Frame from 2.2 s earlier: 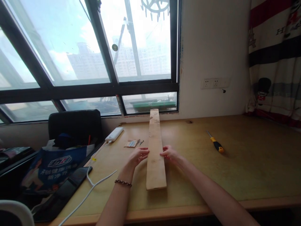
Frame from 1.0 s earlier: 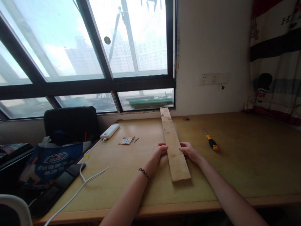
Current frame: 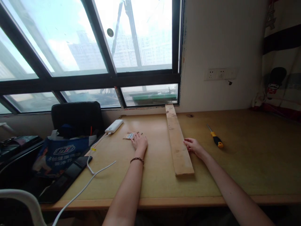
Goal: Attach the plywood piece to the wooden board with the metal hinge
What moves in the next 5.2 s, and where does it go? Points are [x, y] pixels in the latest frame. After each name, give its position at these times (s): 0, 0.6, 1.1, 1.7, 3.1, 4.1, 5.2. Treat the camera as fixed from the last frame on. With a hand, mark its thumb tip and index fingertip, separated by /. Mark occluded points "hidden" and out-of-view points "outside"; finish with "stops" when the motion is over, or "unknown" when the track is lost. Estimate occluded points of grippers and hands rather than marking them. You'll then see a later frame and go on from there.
metal screw: hidden hidden [144, 135] [162, 133] [195, 136] [205, 139] [205, 139]
metal screw: [140, 135] [140, 135] [140, 135] [140, 135] [140, 135] [144, 137] [158, 131]
metal screw: [141, 135] [141, 135] [141, 135] [141, 135] [141, 135] [145, 136] [158, 130]
left hand: [144, 137]/[139, 134] [144, 137]/[144, 135] [145, 136]/[145, 137] [162, 136]/[163, 136] [156, 133]/[156, 131] [143, 137]/[141, 136] [158, 133]/[159, 135]
right hand: [183, 142]/[183, 140] [183, 141]/[183, 140] [183, 141]/[183, 140] [188, 135]/[188, 135] [194, 138]/[194, 139] [205, 139]/[207, 140] [188, 136]/[187, 137]

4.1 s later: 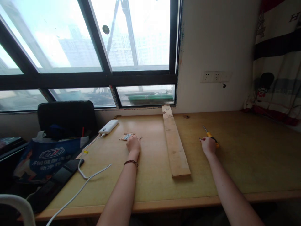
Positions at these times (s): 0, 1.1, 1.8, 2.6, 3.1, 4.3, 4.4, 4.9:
metal screw: [140, 138] [154, 132] [175, 142] [189, 135] [197, 140] hidden hidden hidden
metal screw: [141, 137] [155, 131] [175, 142] [189, 135] [198, 140] hidden hidden hidden
left hand: [139, 138]/[137, 137] [155, 134]/[156, 136] [173, 140]/[175, 145] [176, 143]/[174, 137] [170, 142]/[172, 139] [168, 142]/[170, 140] [167, 141]/[169, 139] [146, 137]/[147, 136]
right hand: [201, 139]/[202, 140] [184, 137]/[183, 138] [179, 142]/[177, 142] [189, 137]/[187, 136] [198, 141]/[198, 141] [203, 139]/[203, 138] [203, 139]/[203, 138] [202, 139]/[201, 135]

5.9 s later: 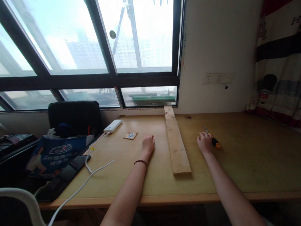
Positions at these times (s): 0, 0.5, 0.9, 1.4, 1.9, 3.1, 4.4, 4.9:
small plywood piece: [130, 136] [130, 136] [130, 136] [138, 136] [151, 137] [149, 139] stops
metal hinge: [131, 136] [131, 136] [131, 136] [138, 136] [159, 138] [161, 139] [158, 145] [158, 136]
left hand: [153, 138]/[154, 138] [152, 138]/[154, 139] [152, 138]/[153, 136] [149, 139]/[146, 138] [156, 142]/[153, 133] [158, 144]/[161, 139] [162, 149]/[158, 142] [160, 141]/[159, 135]
right hand: [199, 136]/[199, 133] [192, 138]/[190, 135] [194, 139]/[193, 136] [192, 139]/[191, 137] [193, 139]/[192, 138] [192, 141]/[190, 140] [191, 141]/[190, 140] [165, 138]/[165, 136]

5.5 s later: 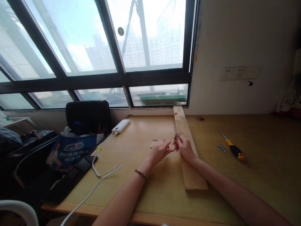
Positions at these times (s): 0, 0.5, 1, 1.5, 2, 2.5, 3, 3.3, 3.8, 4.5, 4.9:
small plywood piece: [158, 143] [159, 143] [160, 144] [160, 138] [166, 140] [167, 138] [167, 131] [170, 133] stops
metal hinge: [177, 138] [185, 134] [185, 134] [186, 133] [173, 139] [175, 137] [183, 128] [180, 130] [176, 131] stops
left hand: [172, 150]/[172, 142] [161, 141]/[159, 139] [164, 151]/[160, 139] [165, 142]/[160, 135] [173, 147]/[165, 134] [169, 141]/[170, 138] [168, 131]/[167, 132] [172, 133]/[171, 133] [172, 133]/[172, 134] [177, 133]/[176, 133] [177, 133]/[176, 134]
right hand: [176, 137]/[174, 141] [186, 132]/[185, 135] [186, 131]/[185, 136] [183, 133]/[184, 136] [174, 141]/[171, 140] [175, 139]/[172, 137] [183, 126]/[184, 124] [181, 129]/[181, 126] [178, 131]/[177, 127] [178, 131]/[177, 129] [194, 132]/[192, 130]

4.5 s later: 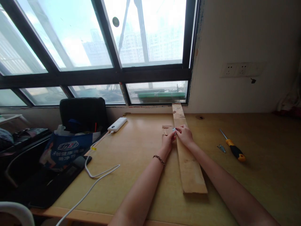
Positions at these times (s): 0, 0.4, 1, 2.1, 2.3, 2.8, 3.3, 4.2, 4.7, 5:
metal screw: [221, 148] [221, 148] hidden [176, 127] stops
metal screw: [222, 148] [222, 148] [222, 148] [222, 148] [222, 148] [222, 148] [222, 148] [222, 148] [213, 140] [207, 135]
right hand: [176, 130]/[176, 129] [194, 131]/[191, 129] [220, 146]/[219, 146] [176, 126]/[175, 126] stops

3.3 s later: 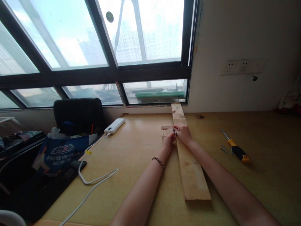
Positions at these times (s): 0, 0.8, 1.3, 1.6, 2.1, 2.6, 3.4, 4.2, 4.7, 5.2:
metal screw: [224, 151] [224, 151] [214, 141] [209, 136] [199, 127] [177, 128] [175, 128] [177, 129] [176, 128] [169, 128]
left hand: [175, 133]/[175, 132] [175, 133]/[174, 131] [175, 133]/[175, 133] [175, 133]/[175, 133] [175, 133]/[174, 133] [175, 133]/[174, 131] [174, 133]/[174, 131] [174, 133]/[173, 131] [175, 133]/[174, 131] [170, 132]/[168, 132]

